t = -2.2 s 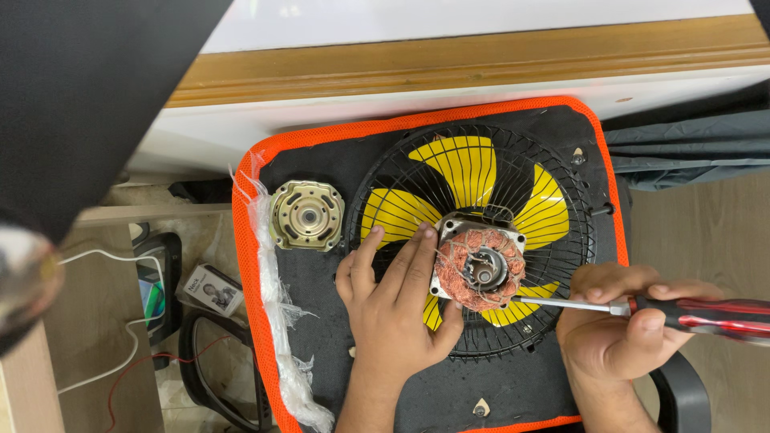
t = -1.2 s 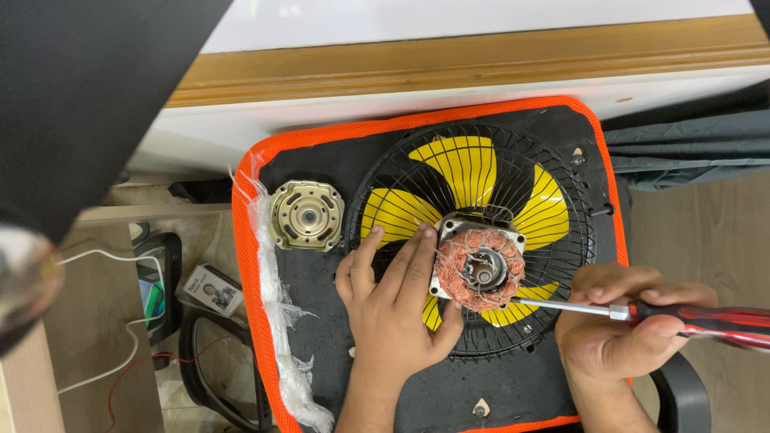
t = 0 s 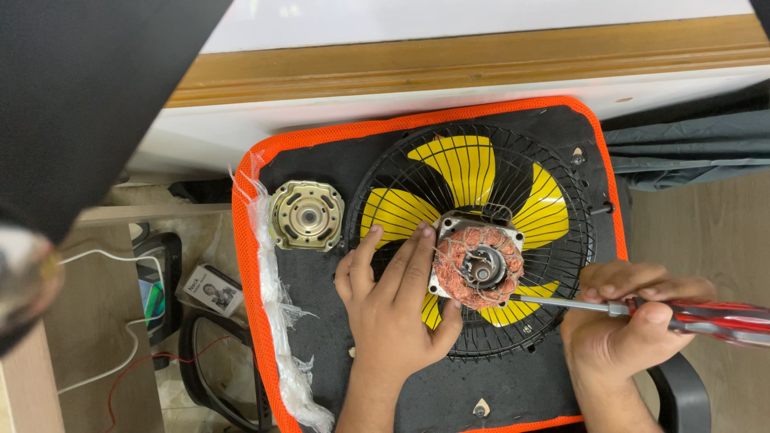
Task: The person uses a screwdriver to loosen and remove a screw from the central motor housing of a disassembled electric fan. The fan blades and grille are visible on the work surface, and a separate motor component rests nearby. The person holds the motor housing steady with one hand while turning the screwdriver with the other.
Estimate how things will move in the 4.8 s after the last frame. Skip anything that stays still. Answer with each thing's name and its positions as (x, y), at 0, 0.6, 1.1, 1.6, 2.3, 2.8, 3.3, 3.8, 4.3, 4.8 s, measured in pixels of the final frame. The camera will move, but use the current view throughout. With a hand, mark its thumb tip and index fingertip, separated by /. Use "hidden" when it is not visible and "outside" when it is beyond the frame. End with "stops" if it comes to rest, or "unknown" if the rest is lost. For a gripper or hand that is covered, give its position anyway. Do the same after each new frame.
red and black screwdriver: (662, 313) (662, 286) (654, 261) (645, 257) (620, 249) (618, 250) (620, 268) (631, 281) (633, 261) (619, 244)
left hand: (452, 294)/(427, 231) (451, 294)/(425, 231) (434, 304)/(410, 245) (396, 270)/(380, 239) (395, 269)/(383, 241) (395, 269)/(383, 241) (396, 270)/(384, 241) (397, 267)/(382, 241) (422, 273)/(393, 249) (408, 267)/(384, 248)
right hand: (657, 316)/(647, 297) (721, 307)/(667, 276) (698, 276)/(670, 258) (707, 275)/(715, 230) (688, 252)/(673, 233) (687, 259)/(689, 228) (703, 273)/(697, 251) (723, 299)/(732, 279) (698, 290)/(738, 271) (686, 269)/(706, 247)

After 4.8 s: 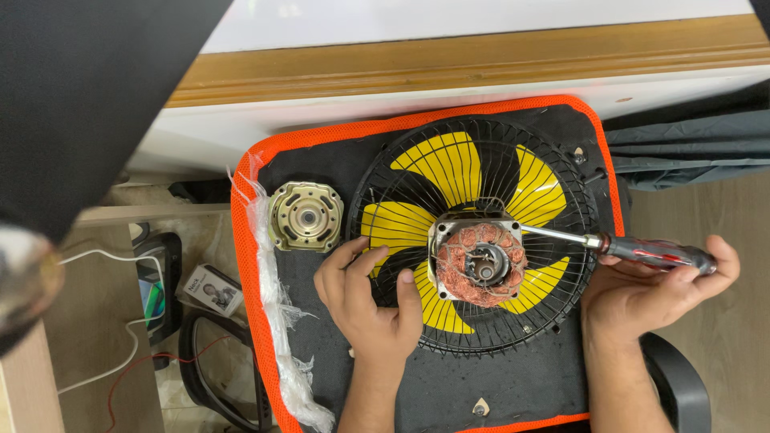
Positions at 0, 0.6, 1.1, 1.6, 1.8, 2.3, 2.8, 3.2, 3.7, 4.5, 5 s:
red and black screwdriver: (618, 245) (633, 266) (638, 265) (638, 266) (644, 272) (647, 281) (650, 287) (644, 301) (647, 280) stops
left hand: (406, 269)/(382, 250) (405, 270)/(381, 251) (405, 270)/(381, 250) (405, 270)/(381, 250) (405, 271)/(381, 250) (406, 271)/(380, 250) (406, 271)/(382, 251) (407, 272)/(381, 252) (414, 274)/(382, 253) (427, 285)/(398, 253) (459, 295)/(427, 250)
right hand: (685, 271)/(705, 248) (706, 285)/(728, 262) (693, 283)/(749, 270) (683, 285)/(754, 275) (687, 290)/(762, 285) (692, 306)/outside (699, 305)/(769, 316) (698, 319)/outside (707, 299)/(769, 302) (731, 315)/(754, 297) (720, 308)/(756, 293)

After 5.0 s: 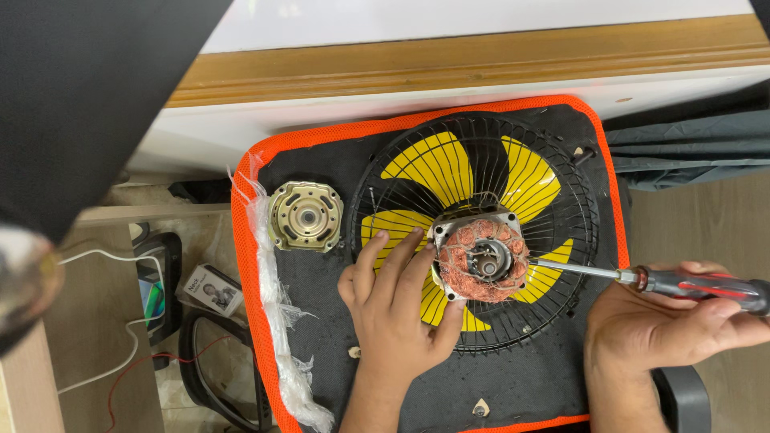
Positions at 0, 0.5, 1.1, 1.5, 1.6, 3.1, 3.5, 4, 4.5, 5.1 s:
red and black screwdriver: (652, 280) (653, 275) (649, 267) (647, 264) (647, 265) (642, 262) (639, 259) (639, 257) (637, 256) (649, 259)
fan with yellow blades, black grille and motor: (475, 235) (478, 243) (480, 244) (479, 243) (479, 243) (481, 243) (481, 243) (481, 243) (481, 243) (490, 243)
round metal motor cover: (306, 216) (306, 216) (306, 216) (306, 216) (306, 216) (315, 276) (479, 285) (506, 270) (506, 274) (513, 273)
left hand: (460, 294)/(428, 248) (498, 310)/(422, 261) (478, 315)/(455, 258) (478, 311)/(456, 260) (485, 327)/(452, 269) (291, 294)/(273, 319) (490, 312)/(463, 340) (532, 316)/(535, 326) (518, 307)/(499, 259) (501, 315)/(497, 255)
right hand: (721, 307)/(757, 293) (726, 291)/(755, 277) (718, 285)/(760, 265) (716, 285)/(748, 269) (714, 286)/(747, 269) (710, 283)/(744, 266) (705, 279)/(739, 262) (704, 275)/(740, 260) (700, 275)/(737, 259) (712, 286)/(745, 271)

